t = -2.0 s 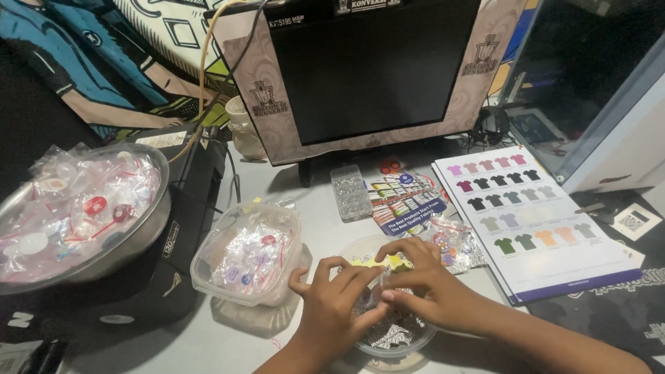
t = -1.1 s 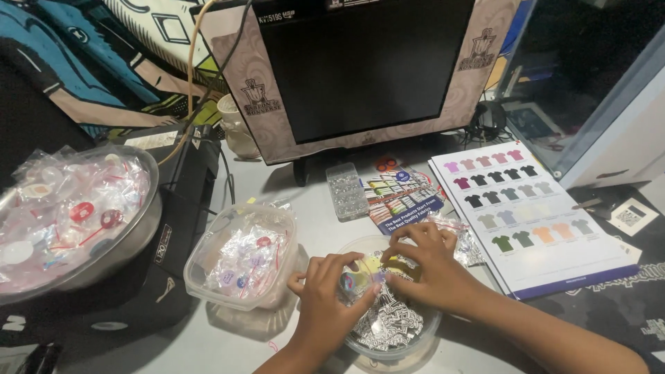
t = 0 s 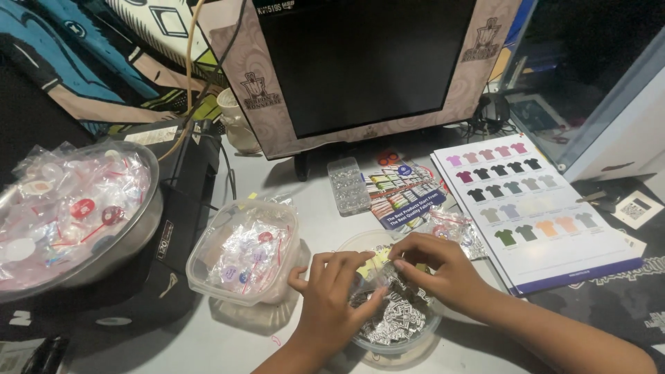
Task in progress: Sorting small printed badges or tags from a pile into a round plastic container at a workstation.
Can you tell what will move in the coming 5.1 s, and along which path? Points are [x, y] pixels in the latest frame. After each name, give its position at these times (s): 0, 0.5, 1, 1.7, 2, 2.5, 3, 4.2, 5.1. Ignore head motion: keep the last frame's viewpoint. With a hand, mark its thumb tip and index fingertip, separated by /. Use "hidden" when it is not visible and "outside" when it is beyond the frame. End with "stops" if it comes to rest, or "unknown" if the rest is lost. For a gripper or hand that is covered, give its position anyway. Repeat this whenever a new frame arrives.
small clear bag with blue badge: [369, 283] [379, 283] [382, 285] [383, 290] [389, 290] [391, 285] [388, 288] [362, 274] [365, 275]
left hand: [385, 290]/[372, 259] [388, 290]/[378, 259] [389, 294]/[384, 262] [393, 298]/[386, 267] [399, 299]/[393, 272] [419, 309]/[415, 288] [401, 300]/[391, 268] [379, 280]/[365, 247] [383, 286]/[369, 253]
right hand: [395, 265]/[392, 262] [395, 276]/[397, 241] [397, 279]/[393, 234] [388, 292]/[378, 272] [397, 289]/[399, 289] [409, 299]/[398, 292] [390, 286]/[378, 283] [388, 299]/[400, 284] [396, 259]/[396, 267]

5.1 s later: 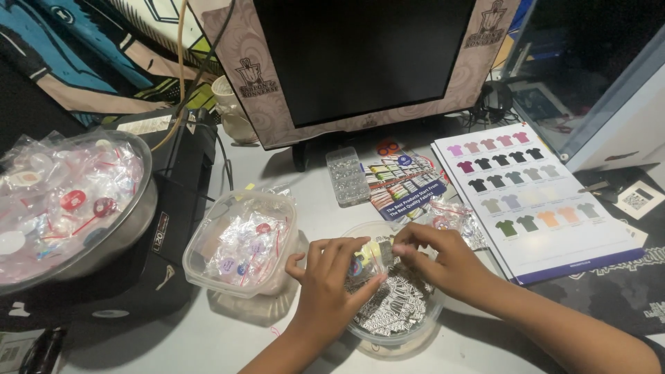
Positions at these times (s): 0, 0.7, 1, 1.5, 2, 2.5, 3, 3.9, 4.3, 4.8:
small clear bag with blue badge: [364, 266] [378, 273] [378, 273] [378, 275] [383, 279] [390, 282] [387, 280] [380, 264] [384, 269] [387, 275]
left hand: [382, 277]/[368, 244] [391, 286]/[380, 249] [390, 284]/[377, 250] [391, 285]/[378, 251] [400, 290]/[384, 255] [410, 298]/[392, 259] [400, 291]/[390, 256] [363, 260]/[365, 245] [374, 269]/[372, 250] [377, 270]/[376, 255]
right hand: [395, 250]/[396, 258] [391, 260]/[394, 266] [392, 264]/[392, 265] [390, 268]/[391, 260] [387, 276]/[388, 257] [397, 281]/[396, 272] [388, 277]/[382, 270] [395, 259]/[401, 257] [393, 261]/[408, 261] [399, 270]/[397, 266]

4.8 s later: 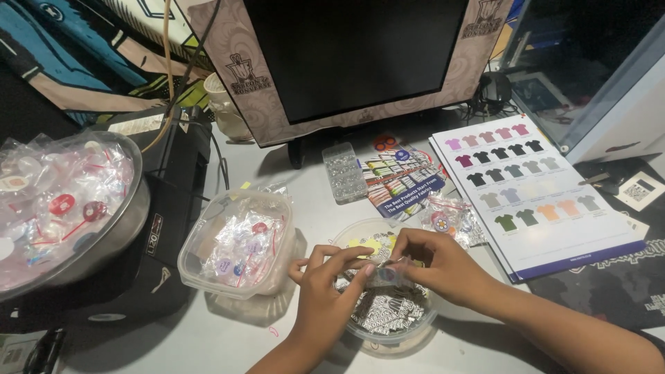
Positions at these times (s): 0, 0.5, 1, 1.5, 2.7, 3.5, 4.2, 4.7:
small clear bag with blue badge: [384, 274] [381, 271] [374, 264] [369, 271] [364, 269] [376, 271] [383, 274] [390, 275]
left hand: [374, 269]/[373, 254] [369, 266]/[369, 252] [357, 262]/[352, 236] [385, 282]/[369, 250] [378, 274]/[364, 248] [382, 275]/[373, 252] [383, 278]/[377, 258] [385, 284]/[388, 267]
right hand: [396, 268]/[395, 264] [388, 270]/[394, 269] [391, 253]/[390, 254] [392, 256]/[391, 253] [400, 242]/[386, 241] [386, 269]/[394, 273] [391, 278]/[401, 278] [394, 270]/[379, 254]

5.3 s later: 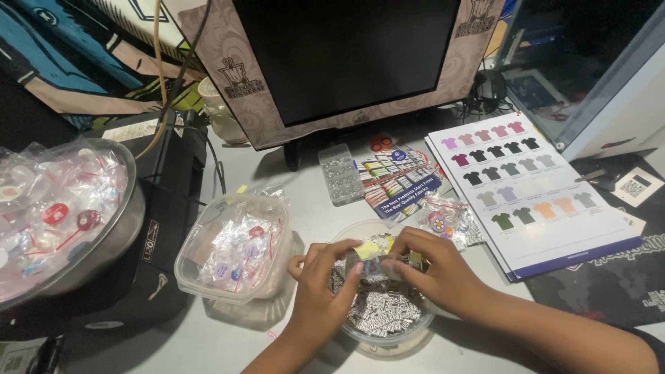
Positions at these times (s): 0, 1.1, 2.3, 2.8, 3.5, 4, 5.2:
small clear bag with blue badge: [372, 268] [379, 282] [374, 284] [374, 283] [374, 282] [369, 279] [374, 273]
left hand: [361, 267]/[362, 247] [381, 290]/[380, 270] [372, 280]/[372, 277] [374, 280]/[375, 277] [373, 277]/[372, 275] [373, 284]/[370, 260] [370, 283]/[364, 247]
right hand: [386, 265]/[394, 266] [384, 273]/[398, 272] [380, 282]/[390, 282] [381, 281]/[390, 281] [380, 281]/[379, 276] [387, 269]/[382, 263] [391, 265]/[384, 266]

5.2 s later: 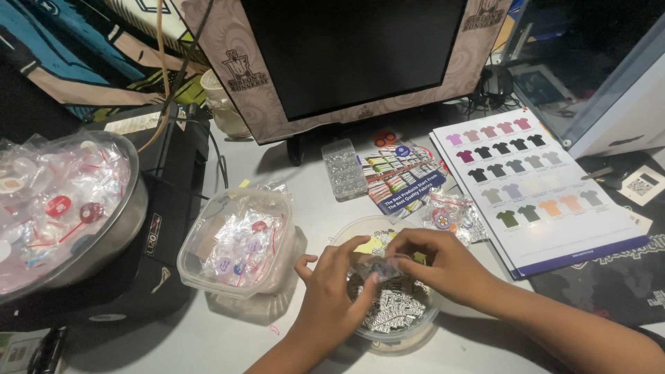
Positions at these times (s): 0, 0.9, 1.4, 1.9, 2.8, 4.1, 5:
small clear bag with blue badge: [378, 269] [382, 272] [385, 265] [416, 218] [445, 220] [447, 228] [454, 218]
small clear bag with red badge: [259, 225] [259, 225] [259, 225] [259, 225] [259, 225] [233, 235] [372, 276]
left hand: [375, 279]/[369, 242] [377, 277]/[366, 242] [371, 273]/[367, 254] [369, 266]/[357, 241] [236, 228]/[234, 225] [234, 229]/[229, 226] [392, 297]/[375, 253]
right hand: [396, 261]/[389, 262] [386, 269]/[390, 267] [394, 257]/[388, 259] [434, 210]/[428, 200] [425, 226]/[424, 204] [429, 219]/[427, 206] [391, 275]/[395, 273]

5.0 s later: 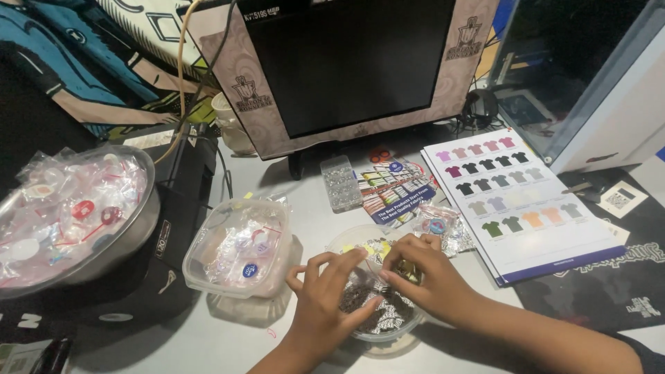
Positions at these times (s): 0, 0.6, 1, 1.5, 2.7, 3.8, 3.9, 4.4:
left hand: [380, 297]/[365, 255] [372, 293]/[359, 270] [376, 290]/[363, 266] [371, 287]/[352, 258] [369, 280]/[348, 252] [373, 284]/[369, 260] [373, 284]/[371, 263] [381, 288]/[366, 262]
right hand: [380, 277]/[384, 276] [375, 300]/[377, 285] [377, 293]/[371, 291] [382, 280]/[382, 259] [390, 261]/[381, 255] [393, 275]/[388, 275] [391, 276]/[388, 276] [380, 277]/[378, 264]

